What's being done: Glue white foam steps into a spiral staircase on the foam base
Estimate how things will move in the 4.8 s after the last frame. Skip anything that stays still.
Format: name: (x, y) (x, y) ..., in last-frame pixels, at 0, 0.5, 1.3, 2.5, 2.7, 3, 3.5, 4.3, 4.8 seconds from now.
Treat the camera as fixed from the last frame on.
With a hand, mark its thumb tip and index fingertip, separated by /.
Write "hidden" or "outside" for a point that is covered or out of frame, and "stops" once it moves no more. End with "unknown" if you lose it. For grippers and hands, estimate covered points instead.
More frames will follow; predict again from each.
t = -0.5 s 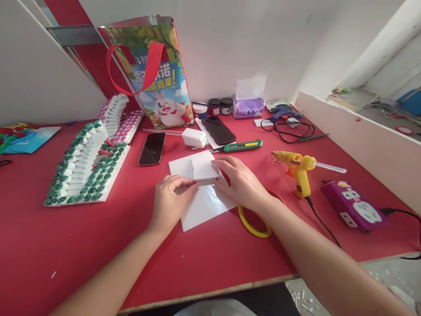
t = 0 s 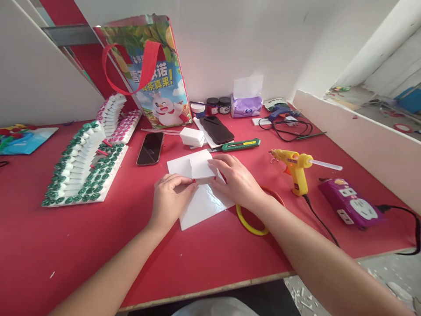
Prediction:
scissors with yellow and red handles: (248, 212) (240, 186) (277, 202) (268, 223) (275, 220) (284, 215) (260, 187) (251, 214) (251, 214)
tiny red support piece: (196, 181) (194, 186) (219, 202) hidden hidden (258, 197) (211, 191) (189, 183) (195, 183)
left hand: (197, 183)/(194, 186) (195, 187)/(194, 190) (224, 206)/(218, 204) (244, 212)/(240, 208) (254, 207)/(249, 207) (267, 200)/(256, 198) (215, 194)/(212, 191) (192, 185)/(191, 185) (196, 186)/(196, 186)
right hand: (213, 178)/(207, 164) (227, 176)/(230, 171) (267, 221)/(267, 200) (258, 252)/(260, 218) (264, 247)/(269, 221) (273, 229)/(279, 221) (266, 200)/(269, 197) (218, 177)/(215, 170) (213, 177)/(210, 173)

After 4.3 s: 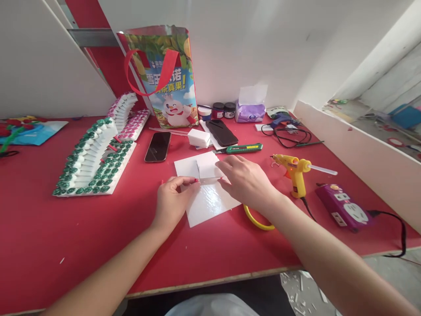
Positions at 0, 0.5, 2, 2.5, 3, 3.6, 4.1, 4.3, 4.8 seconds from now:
scissors with yellow and red handles: (253, 213) (253, 213) (263, 182) (273, 216) (266, 219) (267, 219) (273, 220) (279, 205) (253, 186)
tiny red support piece: (197, 181) (201, 181) (229, 204) hidden hidden hidden hidden (245, 196) (197, 190)
left hand: (199, 182)/(198, 183) (202, 184)/(202, 185) (231, 204)/(229, 208) (237, 201)/(238, 203) (241, 207)/(239, 208) (242, 204)/(241, 209) (252, 203)/(250, 210) (253, 198)/(249, 204) (200, 191)/(194, 191)
right hand: (224, 177)/(221, 170) (219, 176)/(215, 173) (266, 200)/(263, 191) (265, 261)/(265, 210) (260, 256)/(259, 211) (262, 253)/(261, 213) (266, 242)/(271, 226) (270, 216)/(278, 214) (259, 195)/(261, 194)

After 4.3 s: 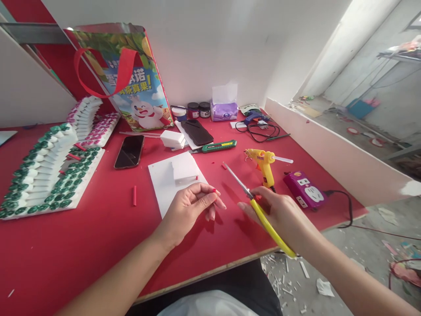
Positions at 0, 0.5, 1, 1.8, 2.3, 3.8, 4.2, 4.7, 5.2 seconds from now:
scissors with yellow and red handles: (250, 195) (227, 180) (229, 207) stops
tiny red support piece: (214, 190) (169, 190) (173, 182) (177, 181) stops
left hand: (221, 191)/(219, 197) (171, 191)/(167, 192) (174, 184)/(176, 184) (179, 183)/(179, 183) stops
right hand: (241, 206)/(249, 204) (234, 188)/(236, 186) (202, 174)/(203, 174) (194, 174)/(190, 170) stops

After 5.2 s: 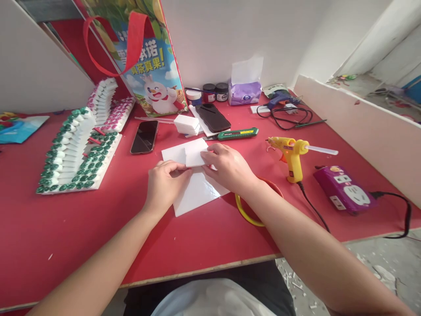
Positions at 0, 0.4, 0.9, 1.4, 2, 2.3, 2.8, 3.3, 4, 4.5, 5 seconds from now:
left hand: (190, 170)/(190, 171) (189, 169)/(186, 168) (189, 169)/(188, 169) (190, 170)/(188, 171) (185, 166)/(192, 161) (185, 165)/(192, 162) (186, 165)/(193, 163) (187, 166)/(192, 162) (191, 166)/(193, 160) (191, 169)/(186, 169) (192, 169)/(191, 171)
right hand: (206, 163)/(205, 162) (206, 164)/(205, 162) (206, 163)/(205, 161) (206, 164)/(204, 162) (207, 164)/(200, 158) (198, 165)/(196, 159) stops

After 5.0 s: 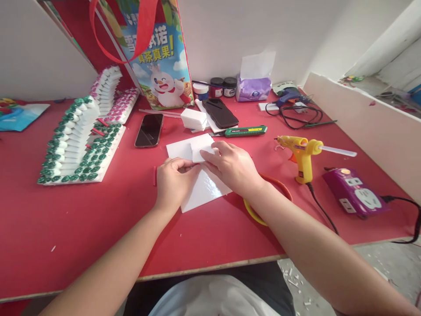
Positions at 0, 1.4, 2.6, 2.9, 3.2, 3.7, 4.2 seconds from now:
white foam base with steps: (201, 171) (201, 171) (199, 181) (199, 173) (200, 164) (202, 165) (205, 154)
tiny red support piece: hidden (199, 164) (198, 170) (201, 163) (195, 153) (198, 155) (199, 147)
left hand: (199, 166)/(198, 168) (188, 168)/(193, 164) (180, 144)/(180, 148) (180, 138)/(176, 153) (186, 148)/(181, 158) (191, 154)/(185, 164) (173, 154)/(174, 162)
right hand: (205, 160)/(204, 157) (205, 166)/(196, 157) (232, 200)/(226, 203) (235, 199)/(222, 189) (262, 201)/(241, 181) (258, 212)/(246, 174) (241, 195)/(246, 142)

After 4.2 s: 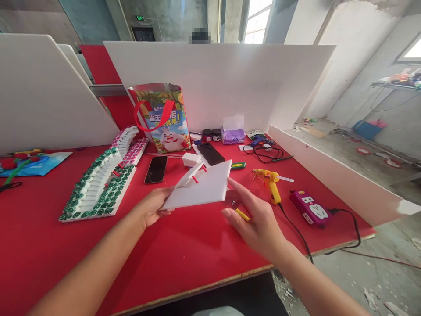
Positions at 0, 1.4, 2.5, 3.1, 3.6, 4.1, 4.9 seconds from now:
white foam base with steps: (201, 185) (196, 207) (201, 221) (196, 221) (128, 219) (139, 226) (183, 226)
short red stick: hidden (159, 194) hidden (168, 182) stops
left hand: (176, 187)/(177, 193) (154, 197)/(155, 203) (172, 182)/(175, 184) (177, 190)/(174, 195) (108, 183)/(104, 182) (124, 190)/(118, 190) (170, 192)/(165, 200)
right hand: (224, 207)/(224, 177) (202, 236)/(208, 203) (215, 255)/(216, 219) (212, 254)/(212, 218) (176, 284)/(169, 234) (168, 204)/(177, 181) (248, 216)/(243, 203)

